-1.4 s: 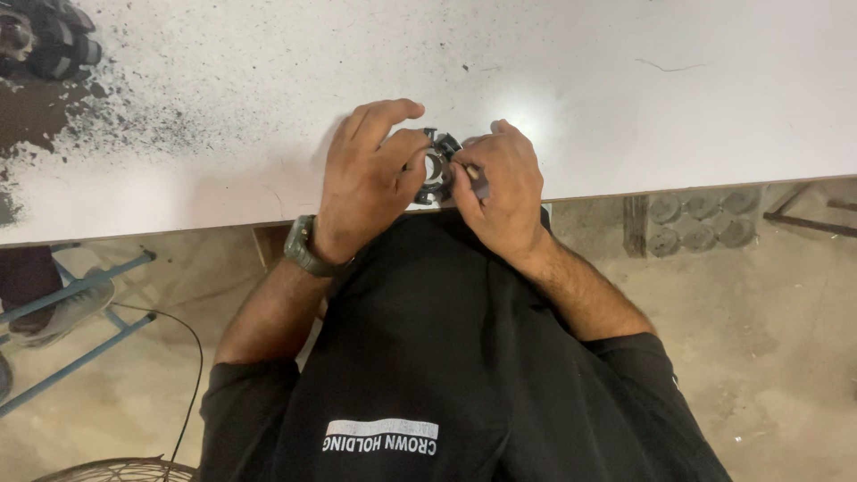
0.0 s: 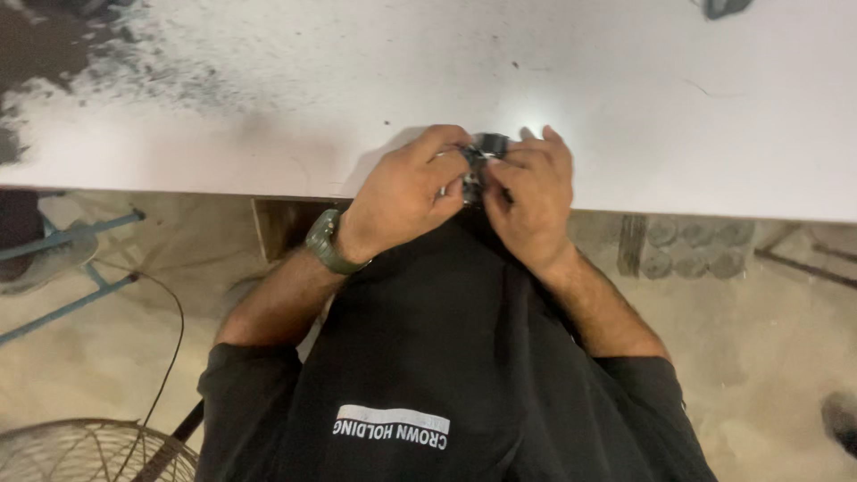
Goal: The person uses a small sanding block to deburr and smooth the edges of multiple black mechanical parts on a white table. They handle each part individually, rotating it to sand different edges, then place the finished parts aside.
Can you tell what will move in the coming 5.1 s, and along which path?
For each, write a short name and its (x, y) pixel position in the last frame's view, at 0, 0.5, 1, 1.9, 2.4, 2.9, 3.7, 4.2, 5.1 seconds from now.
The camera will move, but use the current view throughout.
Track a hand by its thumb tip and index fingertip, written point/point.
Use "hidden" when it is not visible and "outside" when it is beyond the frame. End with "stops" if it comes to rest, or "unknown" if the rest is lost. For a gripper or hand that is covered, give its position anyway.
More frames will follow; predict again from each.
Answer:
black round stator with metal hub: (475, 167) (633, 98) (696, 95) stops
black round stator with metal hub: hidden hidden (339, 126) (441, 158) (444, 158) (440, 157) (438, 160) (441, 165) (448, 164)
small sanding block: (493, 182) (660, 91) (709, 96) (476, 175) (476, 175) (468, 176) (482, 165) (481, 168) (466, 170)
right hand: (494, 173)/(497, 166) (657, 91)/(669, 86) (696, 107)/(718, 103) (469, 172)/(474, 162) (469, 174)/(474, 163) (465, 168)/(467, 163) (472, 157)/(480, 151) (471, 159)/(476, 152) (461, 169)/(464, 163)

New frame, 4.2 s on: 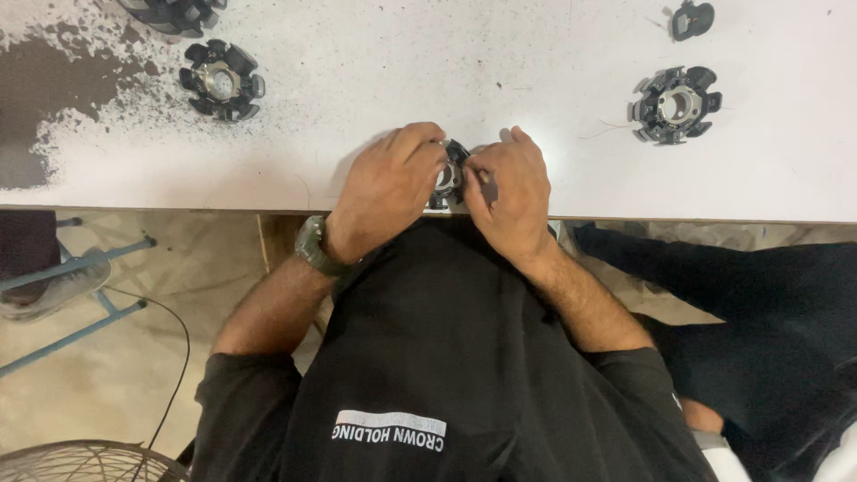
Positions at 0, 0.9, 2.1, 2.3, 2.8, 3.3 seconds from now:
black round stator with metal hub: (441, 175) (448, 176) (621, 131) stops
black round stator with metal hub: (221, 82) (221, 82) (402, 145) (408, 149) (417, 153) (418, 154)
small sanding block: (479, 179) (465, 183) (463, 163) (444, 165) (449, 165) (453, 172)
left hand: (438, 167)/(443, 154) (429, 180)/(426, 171) (412, 160)/(405, 139) (416, 162)/(408, 149) (425, 167)/(420, 157) (421, 158)/(415, 155)
right hand: (469, 172)/(474, 165) (461, 182)/(463, 175) (465, 168)/(473, 158) (438, 167)/(440, 158) (444, 164)/(445, 153) (447, 171)/(449, 160)

